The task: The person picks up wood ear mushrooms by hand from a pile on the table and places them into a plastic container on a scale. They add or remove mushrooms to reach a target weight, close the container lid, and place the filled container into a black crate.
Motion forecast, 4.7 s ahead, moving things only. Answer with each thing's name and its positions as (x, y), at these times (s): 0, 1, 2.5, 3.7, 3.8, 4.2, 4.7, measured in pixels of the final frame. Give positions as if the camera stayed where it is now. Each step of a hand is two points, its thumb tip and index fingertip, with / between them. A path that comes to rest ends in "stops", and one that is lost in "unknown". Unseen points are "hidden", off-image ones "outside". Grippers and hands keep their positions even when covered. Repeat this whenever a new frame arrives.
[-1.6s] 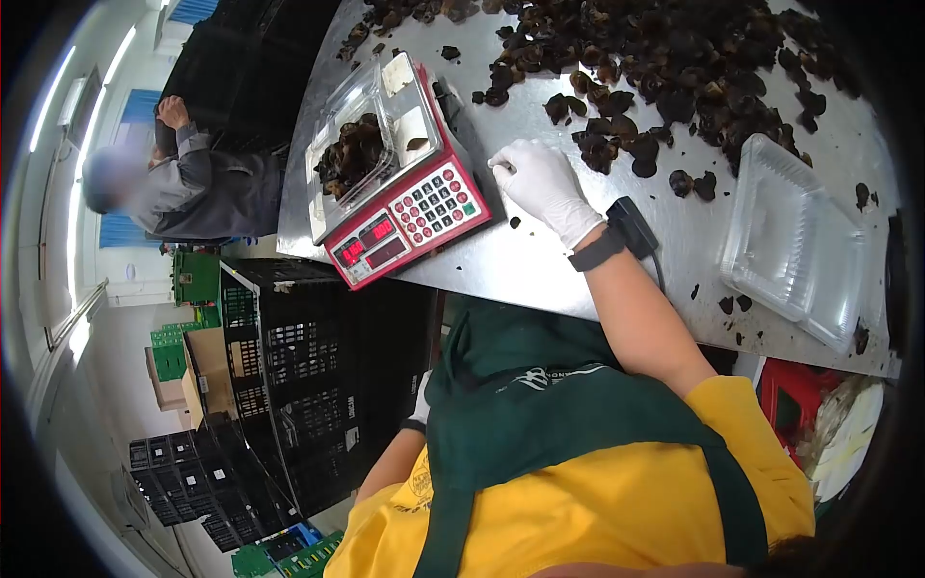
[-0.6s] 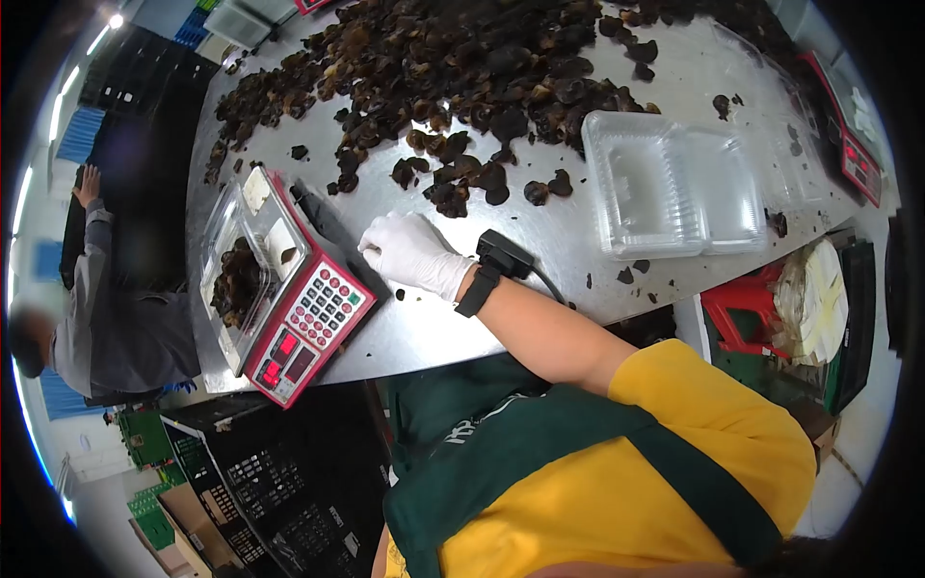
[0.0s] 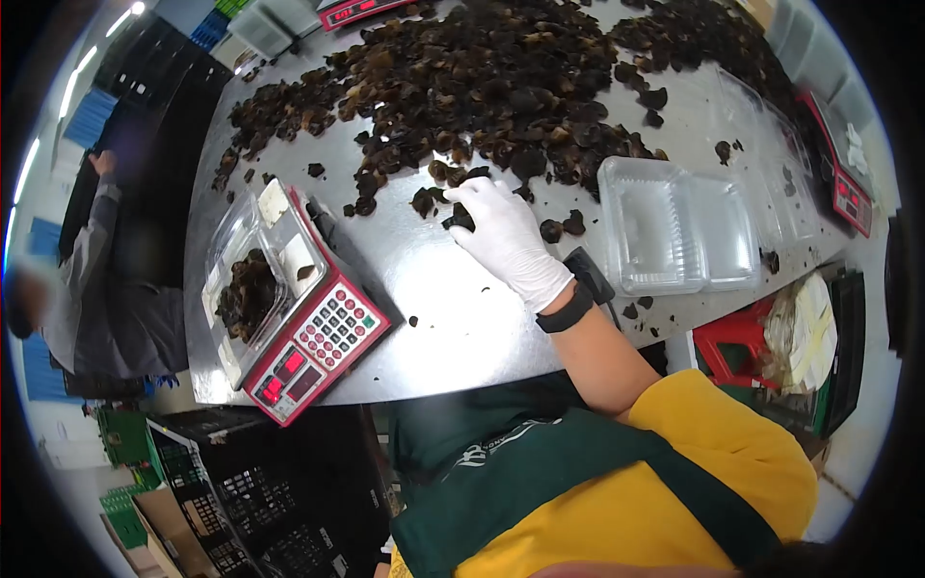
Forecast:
small wood ear mushroom piece: hidden (418, 188) (429, 208) (430, 204) (433, 201) (403, 221) (222, 273)
left hand: (418, 493)/(418, 476) (430, 486)/(426, 467) (448, 500)/(444, 482) (426, 483)/(413, 466) (424, 478)/(411, 465) (388, 473)/(386, 467) (234, 402)/(233, 389)
right hand: (456, 225)/(451, 206) (420, 195)/(409, 190) (429, 208)/(421, 203) (430, 207)/(422, 200) (432, 203)/(424, 198) (398, 223)/(384, 215) (211, 290)/(214, 272)

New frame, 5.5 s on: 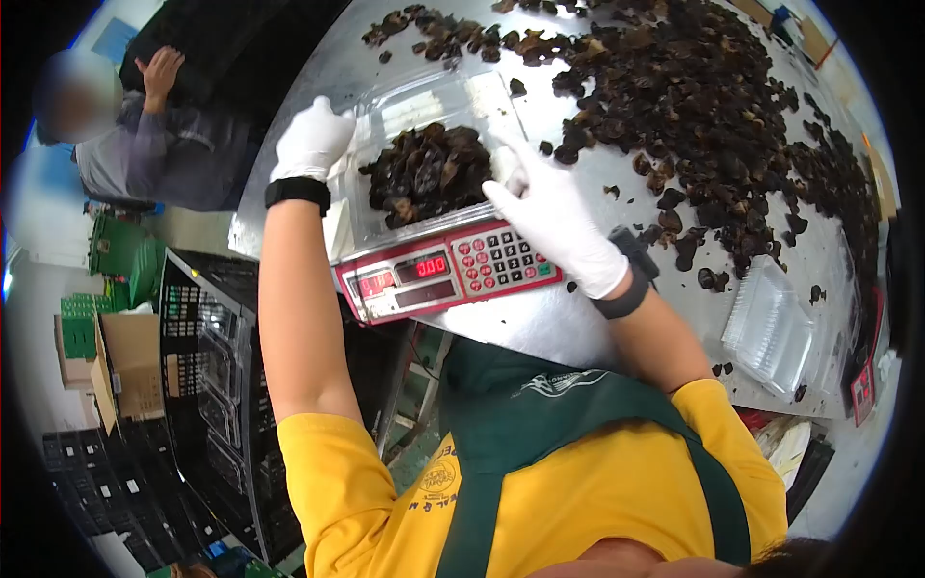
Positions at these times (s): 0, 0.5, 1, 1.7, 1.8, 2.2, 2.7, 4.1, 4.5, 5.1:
clear plastic clamshell container: (425, 162) (459, 160) (452, 160) (349, 341) (292, 363) (222, 413) (222, 383) hidden hidden hidden
clear plastic clamshell container: hidden hidden hidden hidden hidden hidden hidden (832, 362) (844, 374) (485, 171)
left hand: (350, 113)/(324, 112) (342, 198)/(363, 145) (391, 218)/(371, 182) (263, 384)/(265, 334) (223, 411)/(220, 369) (211, 459)/(203, 436) (227, 396)/(218, 381) (476, 287)/(480, 260) (467, 291)/(477, 262) (481, 274)/(472, 223)
right hand: (491, 189)/(498, 138) (548, 134)/(530, 126) (533, 178)/(520, 135) (443, 281)/(419, 228) (429, 287)/(398, 238) (480, 495)/(355, 432) (795, 516)/(810, 519) (820, 367)/(823, 384) (827, 394)/(826, 389) (540, 170)/(543, 123)

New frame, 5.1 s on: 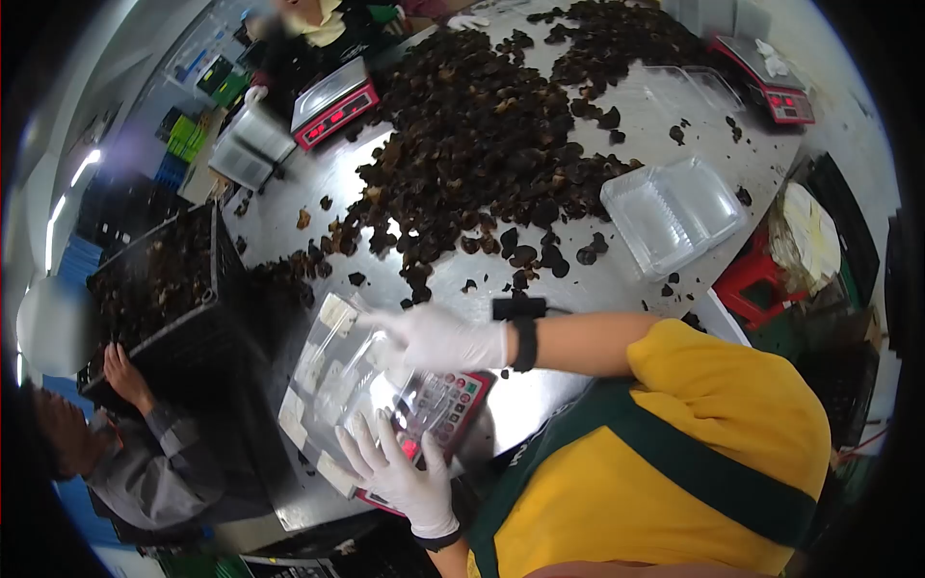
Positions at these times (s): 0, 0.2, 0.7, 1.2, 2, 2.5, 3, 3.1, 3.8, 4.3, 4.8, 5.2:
clear plastic clamshell container: (361, 383) (343, 398) (336, 384) stops
handful of wood ear mushrooms: hidden hidden hidden (446, 192) (335, 294) (353, 396) stops
left hand: (420, 438)/(380, 420) (394, 441)/(373, 430) (368, 411)/(346, 398) (375, 470)/(351, 458) (382, 435)/(348, 417) (367, 435)/(317, 423) (317, 405)/(292, 374) (326, 398)/(308, 365) (353, 427)/(330, 395) (357, 451)/(331, 425) (365, 455)/(340, 428) (367, 454)/(344, 428)
right hand: (390, 349)/(366, 318) (377, 323)/(361, 297) (421, 193)/(412, 158) (436, 173)/(442, 172) (307, 277)/(298, 292) (319, 349)/(304, 339) (492, 176)/(496, 154) (489, 176)/(496, 159) (451, 248)/(440, 230) (421, 291)/(389, 263) (424, 239)/(425, 238) (410, 291)/(405, 286)

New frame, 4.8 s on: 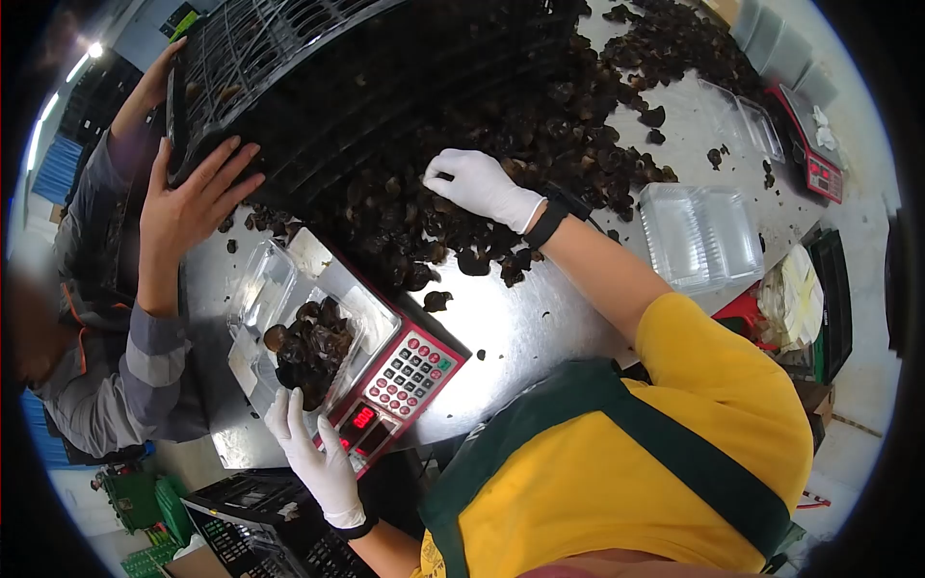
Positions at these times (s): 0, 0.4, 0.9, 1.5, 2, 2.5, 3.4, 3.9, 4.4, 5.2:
handful of wood ear mushrooms: hidden (404, 243) (421, 203) (269, 341) (308, 352) hidden hidden hidden hidden hidden
dark wood ear mushroom piece: hidden hidden hidden hidden (305, 392) (280, 418) (417, 395) hidden hidden hidden
left hand: (320, 422)/(296, 391) (322, 423)/(301, 392) (321, 422)/(300, 394) (282, 413)/(242, 395) (313, 391)/(294, 380) (300, 428)/(285, 427) (412, 413)/(410, 418) (303, 398)/(289, 400) (472, 424)/(482, 396) (184, 423)/(171, 392)
right hand: (427, 188)/(428, 186) (397, 240)/(391, 233) (399, 186)/(393, 193) (243, 339)/(243, 341) (275, 352)/(285, 337) (296, 336)/(277, 318) (412, 390)/(415, 387) (419, 273)/(408, 248) (450, 259)/(434, 242) (435, 208)/(440, 197)

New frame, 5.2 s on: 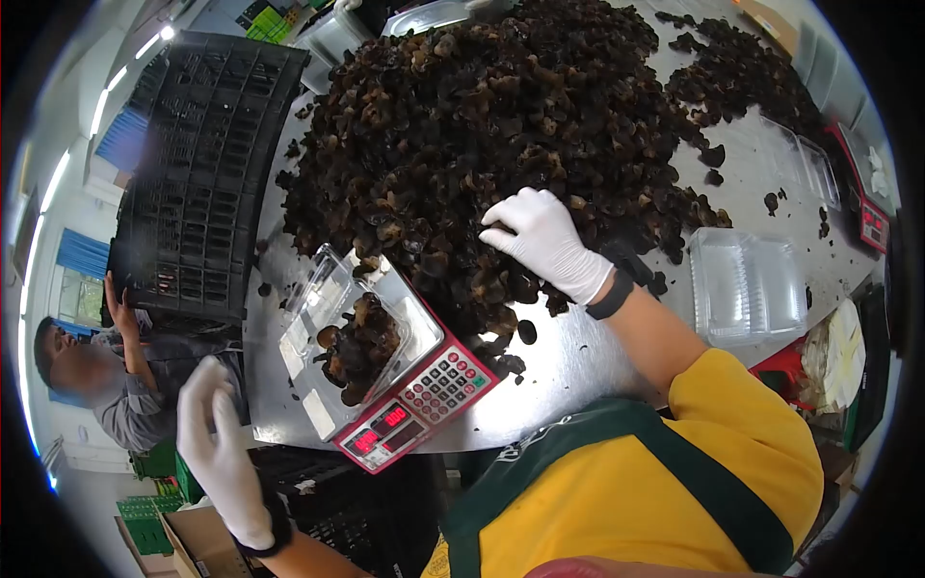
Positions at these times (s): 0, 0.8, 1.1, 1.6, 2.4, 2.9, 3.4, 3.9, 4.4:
light brown wood ear mushroom: hidden (464, 153) (493, 156) (743, 299) hidden hidden hidden hidden hidden
pile of wood ear mushrooms: (484, 159) (484, 159) (484, 159) (484, 159) (492, 138) (491, 132) (468, 141) (526, 134) (477, 156)
left hand: (229, 390)/(222, 363) (380, 246)/(335, 203) (390, 244)/(354, 205) (364, 275)/(344, 235) (367, 400)/(334, 362) (362, 394)/(334, 357) (359, 404)/(328, 364) (360, 404)/(330, 371) (355, 412)/(327, 377)
right hand: (488, 235)/(493, 225) (451, 158)/(449, 155) (492, 134)/(477, 141) (737, 280)/(730, 275) (455, 244)/(438, 238) (549, 81)/(542, 68) (481, 91)/(496, 85) (360, 222)/(365, 217) (449, 134)/(456, 119)

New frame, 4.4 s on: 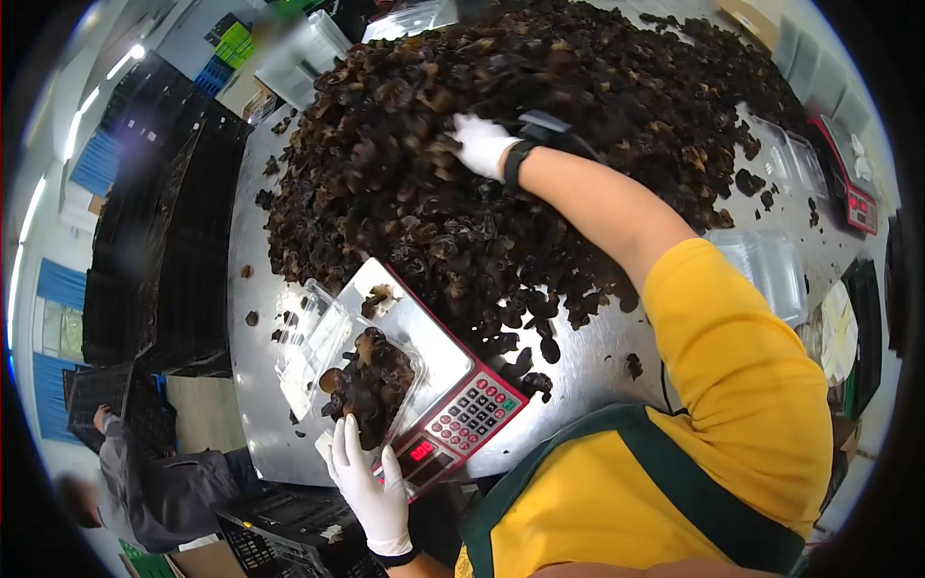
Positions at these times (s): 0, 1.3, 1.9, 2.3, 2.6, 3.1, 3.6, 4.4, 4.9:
large brown wood ear mushroom cluster: hidden hidden (535, 145) (544, 150) (585, 193) hidden hidden hidden hidden
pile of wood ear mushrooms: (484, 166) (509, 154) stops
left hand: (383, 454)/(348, 421) (384, 468)/(363, 440) (388, 471)/(365, 443) (409, 496)/(394, 475) (464, 474)/(466, 459) (537, 449)/(548, 438) (533, 438)/(544, 430) (530, 439)/(536, 428) (528, 439)/(536, 429)
right hand: (452, 144)/(457, 127) (487, 245)/(473, 236) (539, 157)/(531, 134) (544, 145)/(527, 138) (578, 199)/(552, 190) (784, 390)/(779, 381) (566, 221)/(542, 174) (563, 165)/(553, 169) (514, 144)/(509, 144)

